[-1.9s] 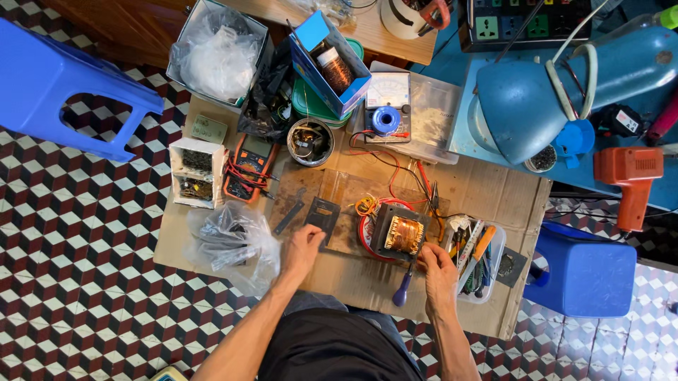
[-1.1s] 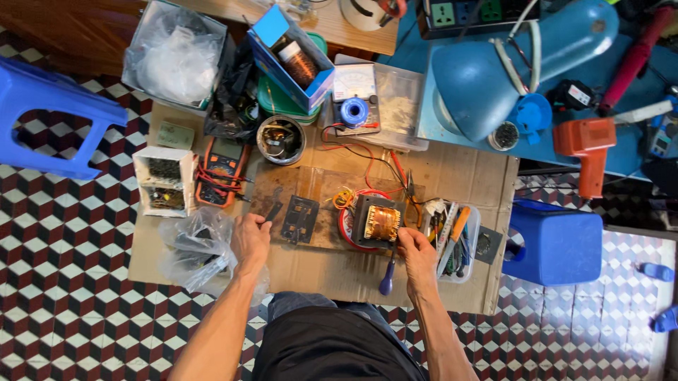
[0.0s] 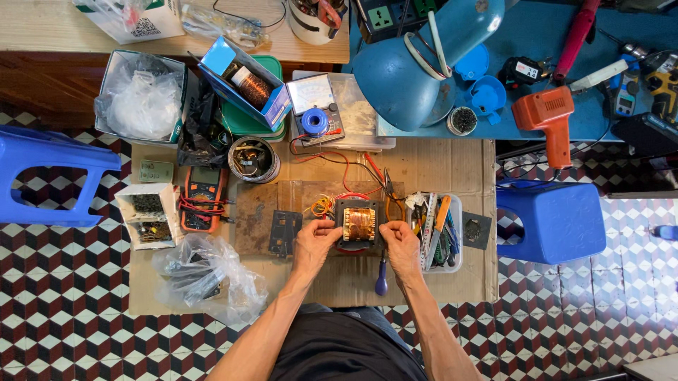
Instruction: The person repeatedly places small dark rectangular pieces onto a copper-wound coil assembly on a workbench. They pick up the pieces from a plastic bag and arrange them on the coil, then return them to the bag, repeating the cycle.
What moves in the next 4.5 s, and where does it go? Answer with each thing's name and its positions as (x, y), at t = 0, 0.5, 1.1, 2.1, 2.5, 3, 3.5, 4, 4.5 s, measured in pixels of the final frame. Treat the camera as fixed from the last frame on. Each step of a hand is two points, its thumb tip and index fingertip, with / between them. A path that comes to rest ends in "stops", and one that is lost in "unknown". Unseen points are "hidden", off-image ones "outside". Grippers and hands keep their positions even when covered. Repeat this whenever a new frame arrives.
E-shaped steel lamination: hidden (342, 221) (332, 221) (318, 221) (312, 235) (272, 247) hidden hidden hidden
E-shaped steel lamination: hidden hidden (381, 221) (387, 220) (350, 236) (276, 249) hidden hidden hidden
left hand: (341, 229)/(334, 224) (335, 226)/(332, 223) (321, 226)/(321, 224) (312, 219)/(314, 223) (294, 230)/(309, 235) (272, 249)/(280, 245) (285, 234)/(272, 226) (340, 228)/(333, 219) (309, 226)/(316, 225)
right hand: (383, 228)/(383, 227) (374, 222)/(374, 221) (388, 224)/(389, 221) (400, 218)/(398, 218) (367, 234)/(361, 232) (289, 265)/(290, 242) (364, 274)/(361, 275) (374, 226)/(376, 227) (390, 246)/(388, 250)

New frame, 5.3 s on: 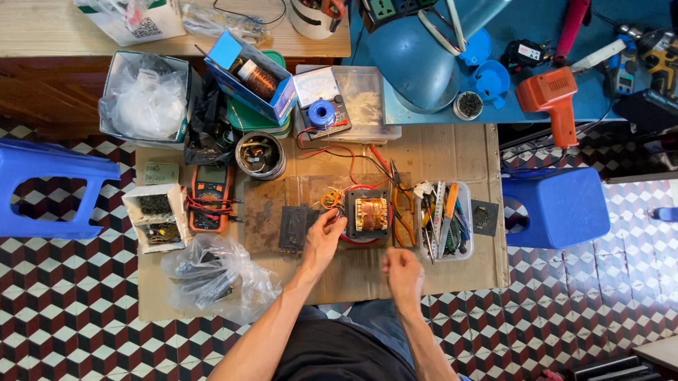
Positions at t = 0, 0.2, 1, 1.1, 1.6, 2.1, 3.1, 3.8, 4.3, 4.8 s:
E-shaped steel lamination: hidden hidden (346, 212) (341, 214) (295, 228) hidden hidden hidden hidden hidden
E-shaped steel lamination: hidden hidden hidden hidden (391, 211) (382, 282) (294, 229) hidden hidden hidden
E-shaped steel lamination: hidden hidden hidden hidden hidden hidden hidden hidden (340, 215) (302, 240)
E-shaped steel lamination: hidden hidden hidden hidden hidden hidden hidden hidden (386, 213) (394, 276)
left hand: (343, 219)/(334, 210) (352, 216)/(344, 205) (343, 215)/(342, 211) (335, 216)/(336, 211) (282, 222)/(279, 218) (317, 245)/(315, 252) (267, 250)/(266, 242) (346, 219)/(341, 210) (336, 216)/(338, 211) (297, 243)/(303, 241)
right hand: (389, 247)/(383, 252) (395, 220)/(394, 220) (386, 212)/(387, 214) (387, 213)/(388, 217) (399, 210)/(397, 212) (395, 284)/(391, 278) (312, 249)/(312, 242) (381, 214)/(382, 212) (391, 208)/(390, 210) (411, 269)/(408, 271)

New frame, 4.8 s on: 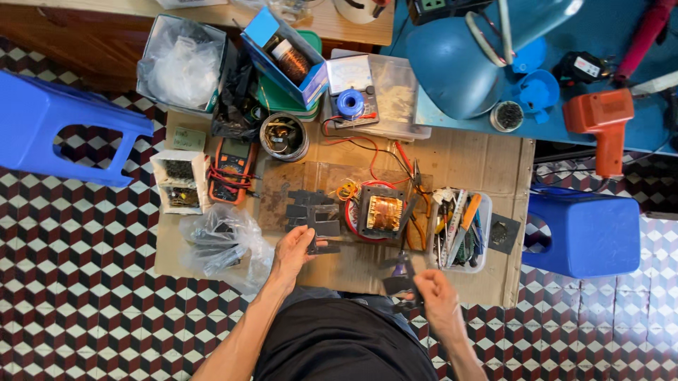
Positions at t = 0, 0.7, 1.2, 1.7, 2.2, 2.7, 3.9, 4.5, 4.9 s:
narrow dark steel strip: hidden (411, 210) (412, 218) (384, 236) (358, 253) (333, 270) hidden hidden hidden
E-shaped steel lamination: hidden hidden hidden hidden hidden hidden hidden (399, 214) (433, 242)
left hand: (311, 232)/(317, 230) (300, 217)/(301, 211) (332, 220)/(299, 189) (326, 219)/(299, 192) (336, 228)/(327, 209) (310, 239)/(306, 226) (353, 212)/(355, 204) (334, 214)/(326, 199) (369, 214)/(358, 203)
right hand: (420, 277)/(417, 278) (330, 247)/(331, 246) (423, 215)/(414, 218) (435, 239)/(433, 238) (408, 223)/(420, 219) (336, 277)/(337, 279) (404, 220)/(403, 223) (402, 221)/(403, 222) (447, 252)/(449, 249)

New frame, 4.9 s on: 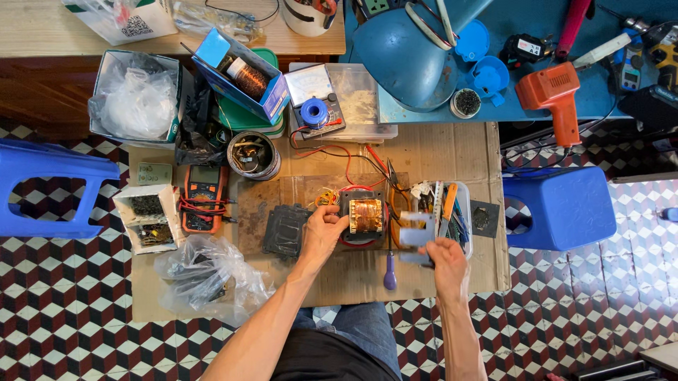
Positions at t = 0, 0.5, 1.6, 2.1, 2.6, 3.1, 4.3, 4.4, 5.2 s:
E-shaped steel lamination: (416, 237) (372, 278) hidden hidden hidden hidden hidden hidden hidden
left hand: (348, 218)/(336, 210) (339, 218)/(341, 216) (334, 226)/(328, 216) (292, 258)/(286, 249) (327, 227)/(322, 218) (343, 222)/(341, 226) (335, 215)/(325, 204) (346, 218)/(334, 203) (339, 216)/(340, 208)
right hand: (431, 244)/(432, 241) (387, 281)/(386, 277) (391, 206)/(398, 202) (388, 282)/(392, 283) (369, 254)/(366, 260) (383, 219)/(385, 219) (344, 263)/(343, 264) (376, 255)/(371, 255) (383, 219)/(384, 213)

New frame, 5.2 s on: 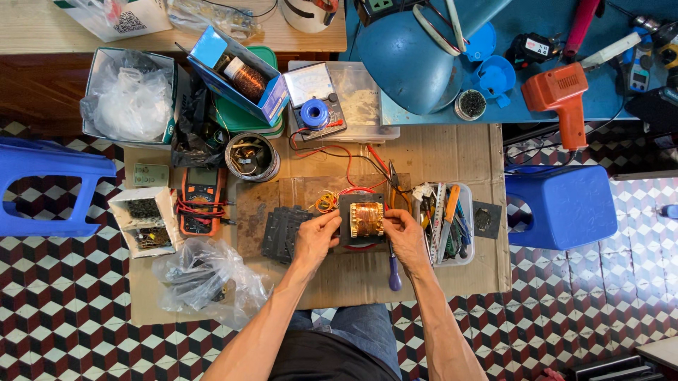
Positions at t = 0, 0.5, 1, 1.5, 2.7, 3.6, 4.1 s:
stack of dark steel laminations: (284, 234) (284, 234) (284, 234) (284, 234) (284, 234) (286, 223) (285, 218)
E-shaped steel lamination: (346, 220) (335, 218) (287, 233) (283, 232) (268, 229) hidden hidden
E-shaped steel lamination: hidden (382, 218) (419, 233) (320, 248) (293, 256) hidden hidden
left hand: (338, 218)/(340, 210) (324, 219)/(323, 218) (275, 227)/(272, 227) (268, 224)/(264, 222) (251, 232)/(254, 229) (292, 236)/(271, 220) (285, 231)/(273, 219)
right hand: (384, 221)/(384, 215) (387, 217)/(388, 219) (432, 238)/(430, 235) (324, 258)/(325, 260) (304, 253)/(307, 255) (304, 224)/(313, 231) (298, 220)/(310, 220)

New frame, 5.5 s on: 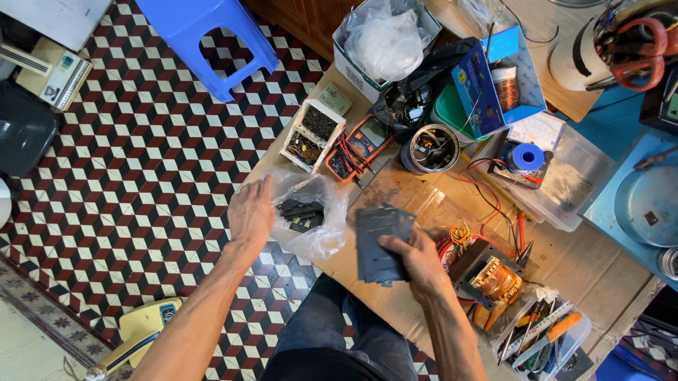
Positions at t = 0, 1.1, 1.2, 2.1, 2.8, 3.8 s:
clear plastic bag: (307, 214) (317, 226) (320, 217) (368, 256) (410, 234) (384, 232)
stack of dark steel laminations: (382, 243) (306, 214) (310, 214) (364, 237) (413, 222) (392, 232)
left hand: (275, 206)/(269, 174) (266, 194)/(279, 172) (266, 195)/(277, 172) (365, 198)/(363, 213) (395, 249)/(410, 248) (394, 232)/(411, 224)
right hand: (382, 239)/(383, 234) (313, 220)/(319, 205) (325, 236)/(328, 216) (402, 298)/(390, 287) (398, 289)/(415, 275) (409, 247)/(402, 239)

